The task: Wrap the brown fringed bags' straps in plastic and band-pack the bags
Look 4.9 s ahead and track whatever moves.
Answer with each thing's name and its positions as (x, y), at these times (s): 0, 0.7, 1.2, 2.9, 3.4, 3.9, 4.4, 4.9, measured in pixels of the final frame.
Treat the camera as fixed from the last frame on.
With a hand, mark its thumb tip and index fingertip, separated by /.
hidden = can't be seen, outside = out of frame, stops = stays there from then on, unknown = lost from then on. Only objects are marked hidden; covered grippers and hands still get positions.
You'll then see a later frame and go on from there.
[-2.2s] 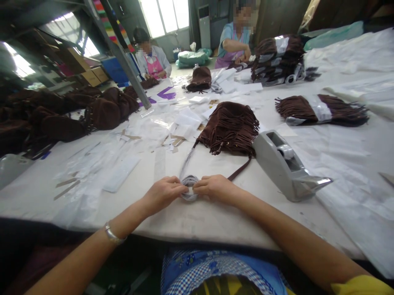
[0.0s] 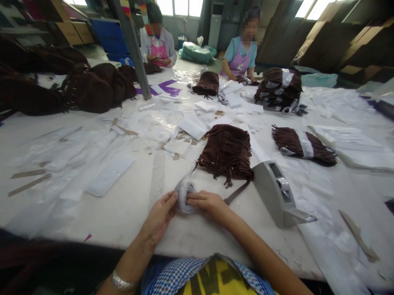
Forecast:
brown fringed bag with straps: (226, 152) (228, 156) (225, 160) hidden (222, 151) (227, 158) stops
small cardboard strip: hidden hidden hidden (174, 134) (203, 163) (198, 201) (185, 199) (183, 196)
left hand: (179, 194)/(183, 193) (189, 210)/(187, 208) (186, 214)/(184, 206) unknown
right hand: (197, 205)/(184, 203) (192, 205)/(189, 214) (189, 219)/(189, 228) (174, 134)/(176, 131) (206, 166)/(201, 164) (201, 205)/(196, 205) (190, 204)/(186, 202) (194, 203)/(188, 200)

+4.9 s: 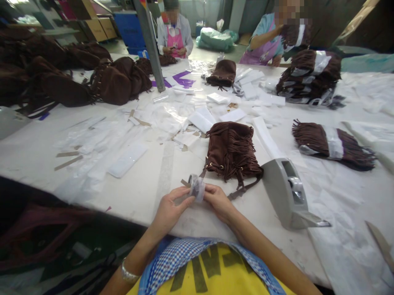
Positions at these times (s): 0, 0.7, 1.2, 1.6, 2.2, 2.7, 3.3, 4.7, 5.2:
small cardboard strip: (187, 184) (188, 187) (197, 191) (192, 188) (191, 194) (192, 193) (191, 196) (196, 191) (191, 192)
right hand: (196, 191)/(192, 188) (197, 191)/(192, 186) (208, 190)/(201, 186) (200, 192)/(199, 187) (195, 194)/(194, 188) (193, 196)/(195, 191) (192, 197)/(194, 192) (198, 193)/(196, 191) (236, 196)/(234, 189)

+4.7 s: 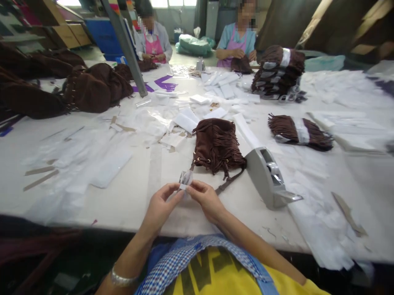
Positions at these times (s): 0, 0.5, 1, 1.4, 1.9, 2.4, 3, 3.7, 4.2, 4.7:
small cardboard strip: (184, 187) (180, 190) (182, 192) (182, 193) (183, 191) (182, 191) (180, 190) stops
piece of clear tape: hidden hidden (290, 189) (300, 198) (254, 208) (184, 185) (186, 188) (182, 187) (184, 188) (185, 187)
left hand: (183, 191)/(182, 186) (183, 192)/(178, 186) (184, 196)/(179, 189) (184, 196)/(178, 189) (183, 194)/(179, 189) (182, 194)/(180, 190) (180, 194)/(179, 190) (181, 199)/(180, 194) (180, 197)/(179, 193) (179, 196)/(177, 192)
right hand: (186, 188)/(185, 186) (221, 185)/(219, 179) (293, 187)/(286, 190) (314, 200)/(304, 199) (254, 205)/(252, 207) (184, 194)/(185, 176) (189, 197)/(189, 178) (181, 196)/(183, 178) (185, 199)/(185, 176) (186, 198)/(187, 176)

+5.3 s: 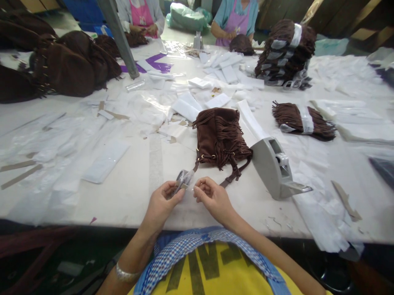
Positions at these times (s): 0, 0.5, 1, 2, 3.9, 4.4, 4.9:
piece of clear tape: hidden hidden hidden hidden hidden (315, 185) (301, 200)
left hand: (185, 190)/(183, 186) (185, 191)/(183, 185) (184, 191)/(183, 183) (183, 196)/(184, 182) (182, 188)/(177, 182) stops
right hand: (195, 188)/(195, 186) (189, 189)/(188, 187) (187, 188)/(188, 188) (187, 188)/(190, 189) (307, 178)/(295, 181) (332, 186)/(317, 187) (302, 196)/(299, 202)

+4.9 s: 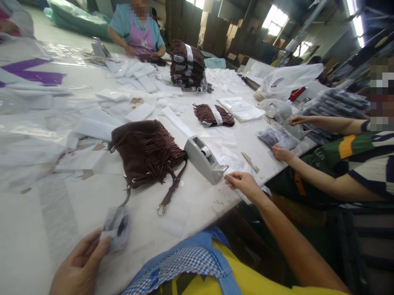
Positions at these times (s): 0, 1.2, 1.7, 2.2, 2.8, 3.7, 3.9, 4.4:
brown fringed bag with straps: (146, 151) (129, 159) (132, 156) (140, 153) (143, 152) (147, 152) (147, 152) (139, 165)
small cardboard strip: (109, 234) (114, 235) (112, 235) (116, 231) (122, 230) (51, 204) (51, 204) hidden
piece of clear tape: (224, 178) (110, 228) (109, 228) (114, 225) hidden hidden hidden hidden
left hand: (111, 234)/(103, 228) (117, 238)/(117, 229) (114, 239)/(116, 228) (114, 237)/(115, 228) (123, 234)/(118, 228) (142, 199)/(141, 186) (168, 203)/(171, 191) (90, 251)/(86, 243)
right hand: (222, 175)/(224, 180) (116, 238)/(106, 217) (123, 237)/(105, 215) (135, 226)/(109, 213) (128, 228)/(128, 199) (182, 181)/(173, 181) (178, 183)/(172, 183) (117, 244)/(107, 232)

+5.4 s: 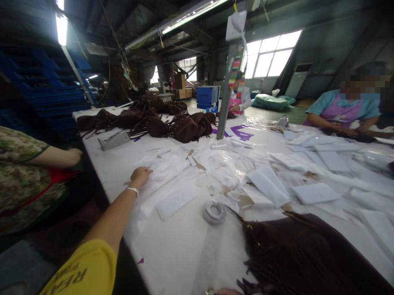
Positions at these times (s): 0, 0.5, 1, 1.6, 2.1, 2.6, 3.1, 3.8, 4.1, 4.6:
brown fringed bag with straps: (334, 291) (331, 286) outside outside outside outside outside outside outside outside
small clear plastic sleeve: (153, 171) (152, 178) (166, 210) (195, 277) (200, 282) (202, 284) (210, 293) (211, 290) (213, 293) (214, 293)
left hand: (153, 170)/(150, 168) (156, 177)/(152, 178) unknown

